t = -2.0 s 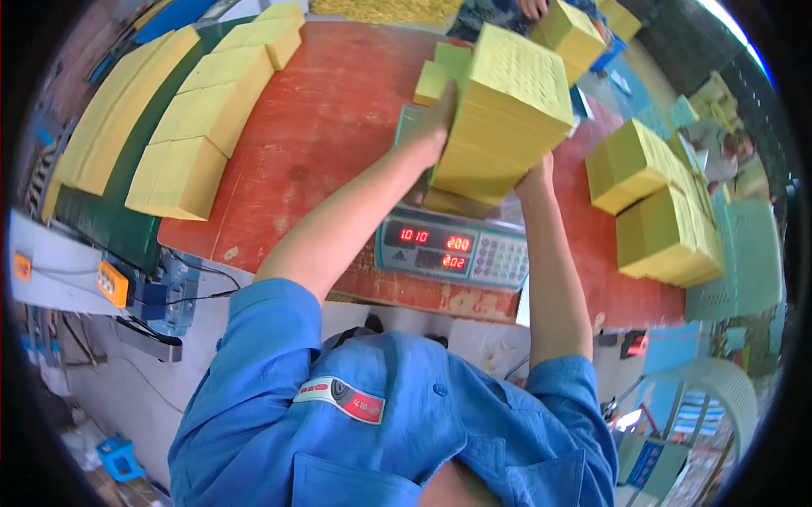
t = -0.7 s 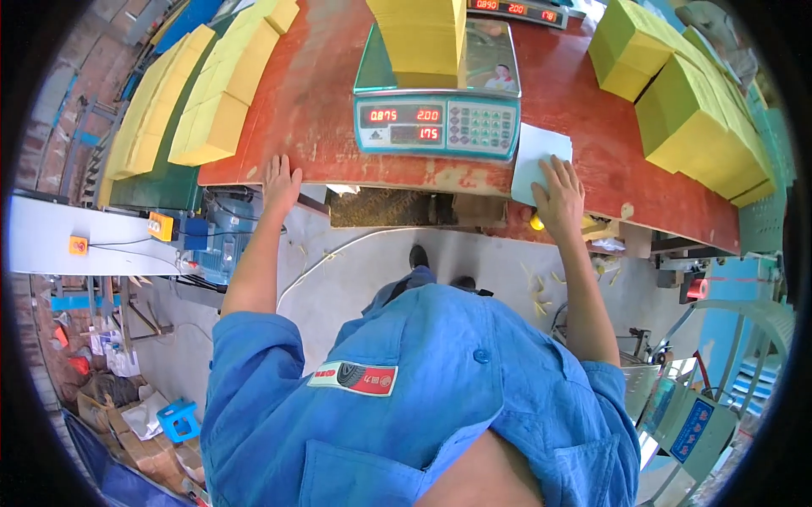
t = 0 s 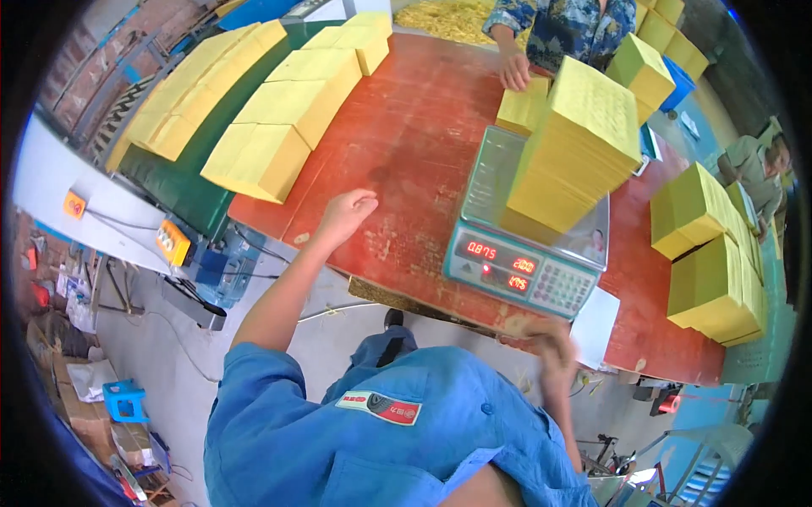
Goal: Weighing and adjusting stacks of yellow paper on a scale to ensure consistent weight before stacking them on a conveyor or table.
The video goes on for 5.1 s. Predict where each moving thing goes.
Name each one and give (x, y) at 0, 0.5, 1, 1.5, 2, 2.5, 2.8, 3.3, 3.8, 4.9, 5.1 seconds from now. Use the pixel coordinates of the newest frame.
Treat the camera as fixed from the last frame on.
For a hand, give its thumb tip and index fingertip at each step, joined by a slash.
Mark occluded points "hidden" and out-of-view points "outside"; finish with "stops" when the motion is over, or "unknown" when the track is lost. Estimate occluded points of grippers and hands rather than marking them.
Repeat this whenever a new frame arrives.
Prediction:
thin yellow paper bundle: (520, 106) (520, 106) (527, 112) (530, 107) (414, 192) (390, 281) (442, 224) (605, 90) (601, 106) hidden hidden
left hand: (374, 206)/(371, 196) (384, 151)/(386, 145) (520, 130)/(521, 124) (523, 118)/(519, 116) (390, 215)/(390, 211) (352, 295)/(358, 289) (391, 229)/(401, 235) (573, 69)/(562, 82) (571, 80)/(557, 93) (349, 233)/(344, 211) (347, 234)/(344, 214)
right hand: (541, 340)/(533, 332) (391, 289)/(394, 280) (389, 297)/(392, 280) (391, 295)/(393, 283) (408, 281)/(405, 271) (410, 311)/(416, 309) (466, 280)/(472, 274) (634, 118)/(640, 109) (627, 129)/(640, 117) (469, 317)/(468, 313) (468, 321)/(466, 317)

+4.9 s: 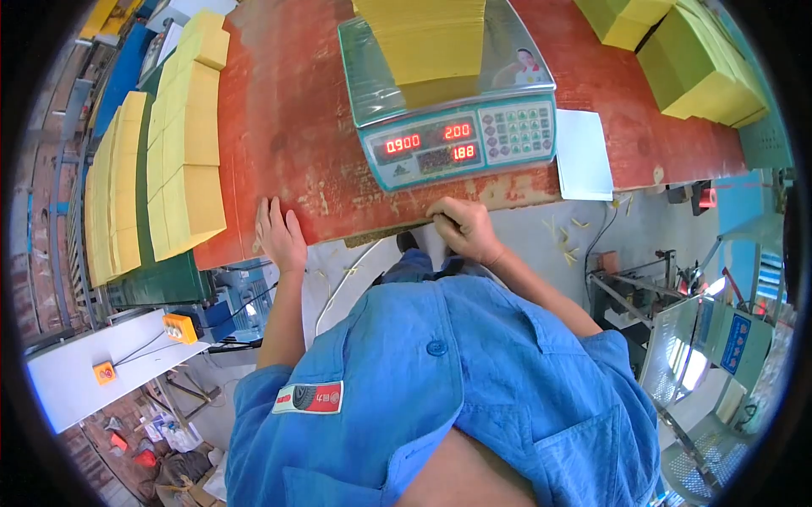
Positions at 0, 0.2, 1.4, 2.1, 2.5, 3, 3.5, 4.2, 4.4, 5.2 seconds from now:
tall yellow paper stack: (425, 38) (425, 38) outside outside outside outside (628, 51) (660, 56) (653, 42) (658, 54)
left hand: (290, 213)/(274, 198) (289, 215)/(275, 201) outside outside outside outside (646, 26)/(634, 40) (670, 110)/(688, 68) (663, 82)/(687, 57) (308, 151)/(267, 137)
right hand: (438, 218)/(434, 215) (440, 222)/(436, 219) outside outside (510, 32)/(502, 27) (592, 51)/(566, 47) (642, 94)/(621, 91) (631, 129)/(627, 123) (631, 114)/(627, 111) (572, 167)/(561, 168)

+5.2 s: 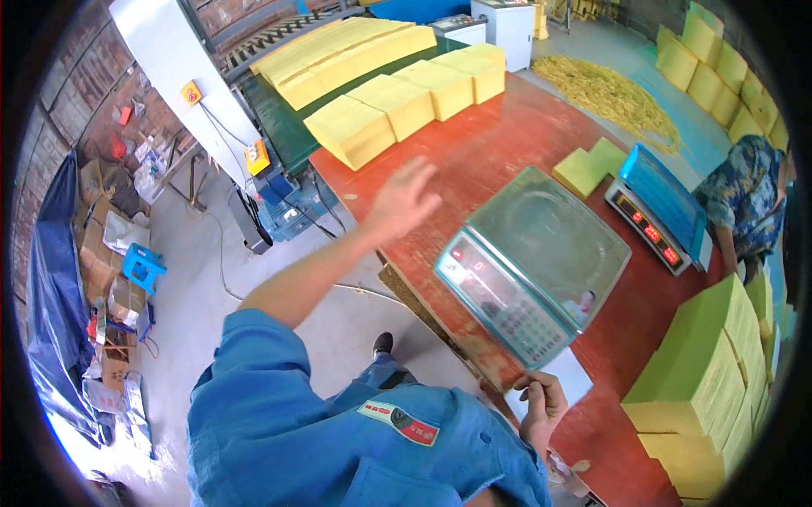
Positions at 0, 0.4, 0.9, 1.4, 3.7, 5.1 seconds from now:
yellow paper block: (362, 137) (366, 140) (364, 169) (376, 203) (548, 228) (548, 228)
yellow paper block: (406, 109) (406, 109) (406, 109) (406, 109) (370, 215) (590, 172)
left hand: (436, 200)/(431, 167) (367, 127)/(361, 115) (364, 182)/(367, 148) (341, 179)/(371, 188) (336, 209)/(360, 221) (577, 125)/(582, 146)
right hand: (534, 384)/(528, 377) (372, 306)/(368, 299) (352, 279)/(353, 273) (367, 242)/(378, 215) (372, 216)/(404, 202) (624, 212)/(610, 209)

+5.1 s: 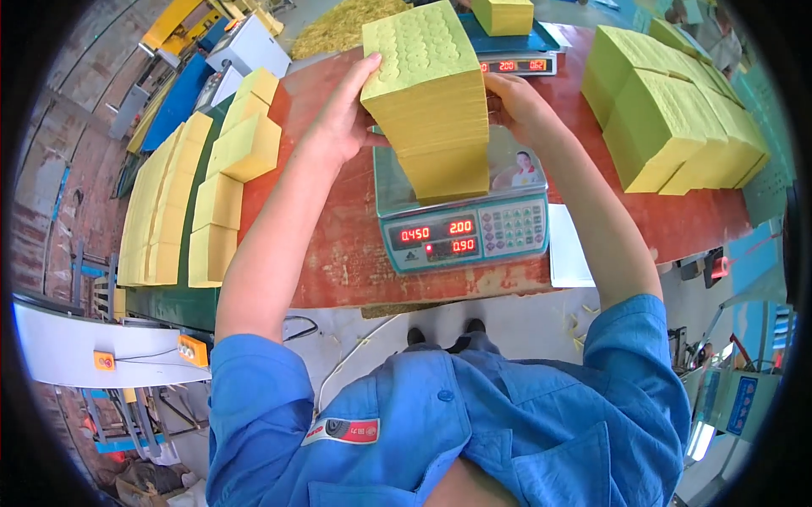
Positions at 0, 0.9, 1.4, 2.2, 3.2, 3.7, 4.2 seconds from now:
yellow paper block: (444, 165) (446, 168) (451, 168) (451, 168) (446, 165) (454, 215) (487, 195)
yellow paper block: (425, 76) (430, 80) (437, 115) (437, 115) (429, 75) (440, 128) (452, 132)
left hand: (377, 54)/(394, 66) (383, 92)/(412, 91) (295, 218)/(282, 214) (305, 283)/(291, 269) (389, 35)/(411, 50) (409, 99)/(429, 117) (387, 96)/(410, 107)
right hand: (477, 75)/(464, 85) (488, 80)/(475, 83) (607, 178)/(598, 164) (591, 277)/(604, 264) (501, 90)/(492, 82) (500, 138)/(484, 138) (484, 198)/(457, 206)

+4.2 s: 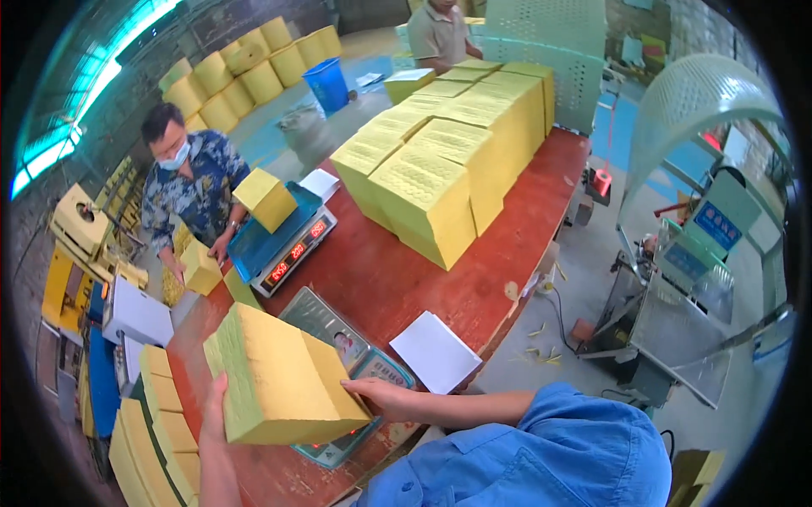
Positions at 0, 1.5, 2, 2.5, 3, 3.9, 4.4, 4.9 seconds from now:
yellow paper block: (332, 387) (578, 208) (581, 154) (585, 148) (578, 134) stops
yellow paper block: (266, 378) (570, 159) (583, 116) (584, 111) (577, 99) stops
left hand: (220, 373)/(243, 362) (563, 182)/(576, 157) (575, 139)/(589, 106) (580, 133)/(595, 105) (574, 115)/(584, 89) (561, 185)/(555, 172) (233, 500)/(216, 494) (213, 506)/outside
right hand: (341, 381)/(332, 397) (574, 235)/(560, 233) (590, 184)/(587, 183) (592, 175)/(591, 175) (583, 158)/(585, 157) (516, 255)/(510, 255) (383, 490)/(379, 497) outside

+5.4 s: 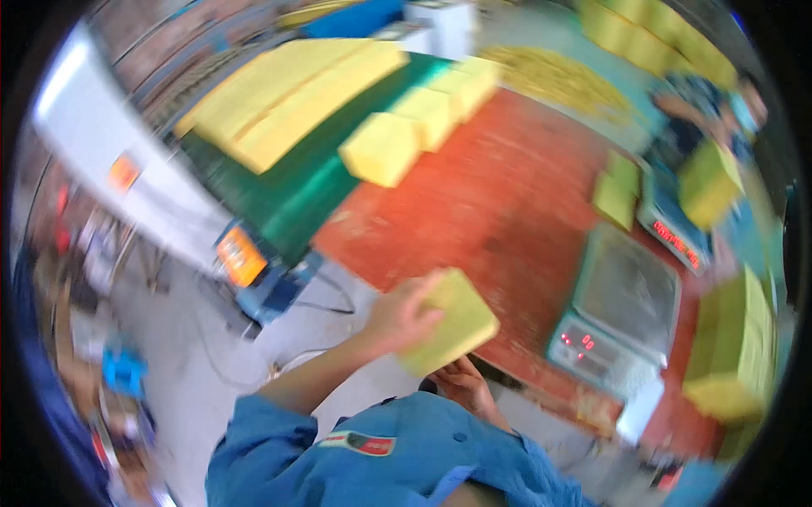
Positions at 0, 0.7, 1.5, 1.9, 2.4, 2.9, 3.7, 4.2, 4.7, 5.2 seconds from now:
yellow paper block: (447, 323) (645, 269) (636, 283) (631, 275) (636, 287) (636, 287) (636, 287) (636, 287) (636, 287) (627, 304)
yellow paper block: (381, 148) (381, 148) (381, 148) (378, 153) (484, 300) (457, 320) (572, 256) (655, 222) (650, 226) (643, 228)
left hand: (439, 313)/(435, 273) (639, 256)/(641, 254) (404, 191)/(410, 196) (373, 141)/(365, 141) (482, 285)/(499, 265) (420, 351)/(425, 343) (528, 264)/(555, 253) (682, 219)/(658, 221) (676, 218)/(655, 228) (627, 228)/(628, 232)
right hand: (451, 377)/(441, 348) (682, 286)/(684, 269) (655, 256)/(656, 237) (643, 264)/(645, 236) (511, 268)/(521, 236) (482, 323)/(500, 301) (658, 284)/(626, 274) (692, 237)/(674, 237) (683, 241)/(663, 244) (683, 266)/(670, 249)

